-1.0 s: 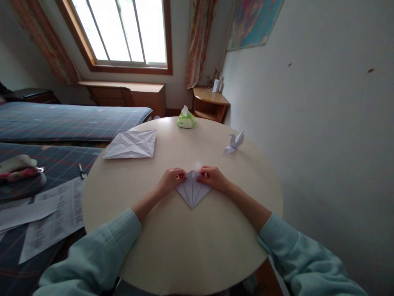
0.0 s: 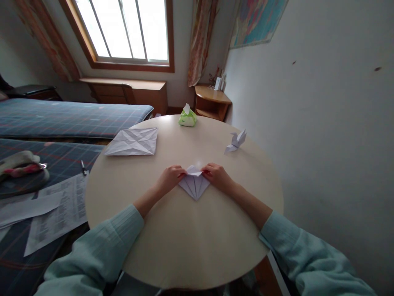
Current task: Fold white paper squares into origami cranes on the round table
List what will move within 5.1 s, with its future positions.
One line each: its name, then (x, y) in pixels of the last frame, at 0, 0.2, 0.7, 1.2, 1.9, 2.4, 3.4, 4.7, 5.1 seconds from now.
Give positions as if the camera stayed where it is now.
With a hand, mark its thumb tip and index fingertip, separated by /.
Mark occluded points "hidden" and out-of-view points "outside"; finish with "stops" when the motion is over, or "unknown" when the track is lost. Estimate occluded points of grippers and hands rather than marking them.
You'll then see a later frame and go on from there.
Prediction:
partly folded white origami paper: (195, 183) (194, 181) (193, 181) (190, 185) (190, 183) (191, 184) (193, 184) (194, 177) (196, 160)
left hand: (185, 174)/(188, 175) (186, 171)/(187, 173) (187, 173)/(184, 176) (194, 175)/(189, 177) (191, 171)/(189, 170) (192, 172)/(190, 174) (184, 176)/(188, 178) (190, 174)/(187, 172) (185, 171)/(185, 165)
right hand: (203, 173)/(201, 174) (201, 173)/(201, 175) (201, 174)/(203, 177) (197, 179)/(199, 181) (196, 176)/(196, 175) (195, 178)/(197, 175) (200, 175)/(196, 177) (200, 170)/(201, 157) (205, 165)/(209, 167)

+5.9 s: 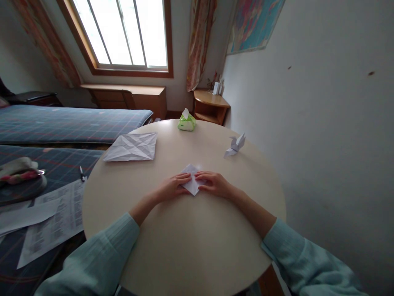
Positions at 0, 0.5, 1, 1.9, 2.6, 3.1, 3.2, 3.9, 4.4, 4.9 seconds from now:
left hand: (190, 192)/(195, 179) (189, 190)/(194, 180) (186, 181)/(191, 180) (196, 191)/(199, 181) (199, 192)/(198, 179) (199, 191)/(197, 181) (198, 190)/(197, 181) (193, 187)/(193, 181) (193, 188)/(192, 187) (193, 187)/(194, 182)
right hand: (199, 188)/(194, 179) (199, 194)/(194, 180) (195, 190)/(192, 177) (201, 179)/(199, 179) (206, 174)/(203, 170) (204, 178)/(203, 171) (205, 177)/(204, 170) (203, 184)/(200, 182) (204, 178)/(198, 174) (207, 177)/(201, 175)

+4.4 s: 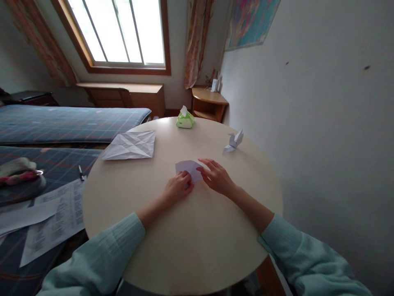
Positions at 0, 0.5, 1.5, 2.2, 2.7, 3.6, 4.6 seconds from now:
left hand: (192, 185)/(191, 184) (192, 184)/(192, 179) (193, 183)/(196, 174) (195, 189)/(197, 187) (195, 189)/(202, 184) stops
right hand: (203, 175)/(196, 171) (205, 174)/(200, 172) (198, 172)/(196, 170) (201, 172)/(200, 170) (199, 173)/(198, 174) (205, 171)/(201, 162) (200, 173)/(196, 165)

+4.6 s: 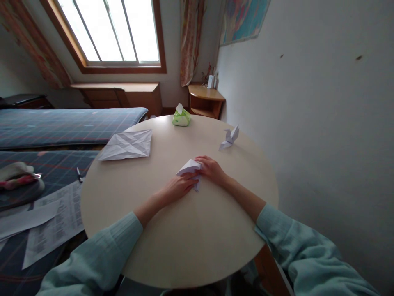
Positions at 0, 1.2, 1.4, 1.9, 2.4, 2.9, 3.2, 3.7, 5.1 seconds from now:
left hand: (193, 185)/(199, 183) (194, 187)/(199, 186) (194, 188)/(198, 186) (194, 187)/(199, 185) (194, 188)/(200, 186) (194, 187)/(199, 184) (194, 187)/(198, 185) (194, 187)/(200, 184) (195, 195)/(203, 194)
right hand: (197, 169)/(193, 162) (202, 167)/(198, 168) (201, 167)/(198, 169) (201, 167)/(200, 168) (199, 168)/(196, 167) (195, 176)/(191, 174) (195, 177)/(191, 176) (196, 173)/(192, 163) (201, 168)/(200, 169)

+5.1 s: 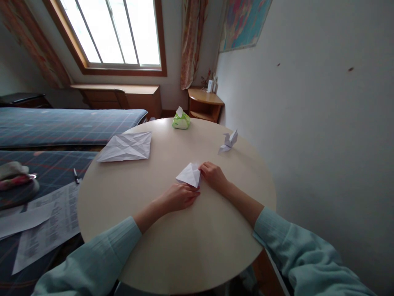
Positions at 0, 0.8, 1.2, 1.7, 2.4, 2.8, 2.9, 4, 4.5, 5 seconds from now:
left hand: (194, 198)/(201, 197) (194, 198)/(201, 196) (194, 198)/(201, 196) (194, 198)/(201, 196) (194, 199)/(202, 197) (195, 198)/(201, 195) (195, 196)/(201, 193) (180, 174)/(185, 169) stops

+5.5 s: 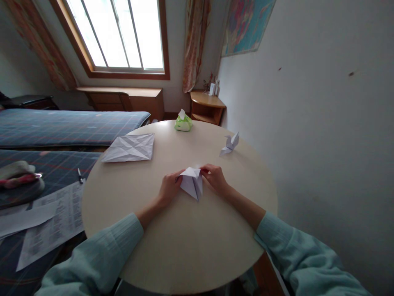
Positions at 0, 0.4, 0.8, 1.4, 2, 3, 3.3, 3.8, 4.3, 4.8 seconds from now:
partly folded white origami paper: (192, 182) (192, 181) (192, 182) (190, 181) (190, 179) (195, 173) (196, 169) (193, 174) (193, 175) (199, 173)
left hand: (181, 176)/(188, 169) (181, 177)/(188, 170) (181, 178)/(188, 170) (181, 180)/(183, 168) (189, 183)/(184, 173) (191, 185)/(190, 176) (185, 179)/(185, 178) (185, 179)/(186, 178) (186, 180)/(185, 179) (188, 182)/(190, 184)
right hand: (200, 171)/(197, 172) (201, 170)/(196, 171) (201, 171)/(197, 171) (196, 176)/(192, 169) (194, 175)/(195, 174) (200, 167)/(202, 175) (202, 165)/(204, 173) (194, 177)/(193, 169) (194, 179)/(193, 167) (201, 168)/(203, 176)

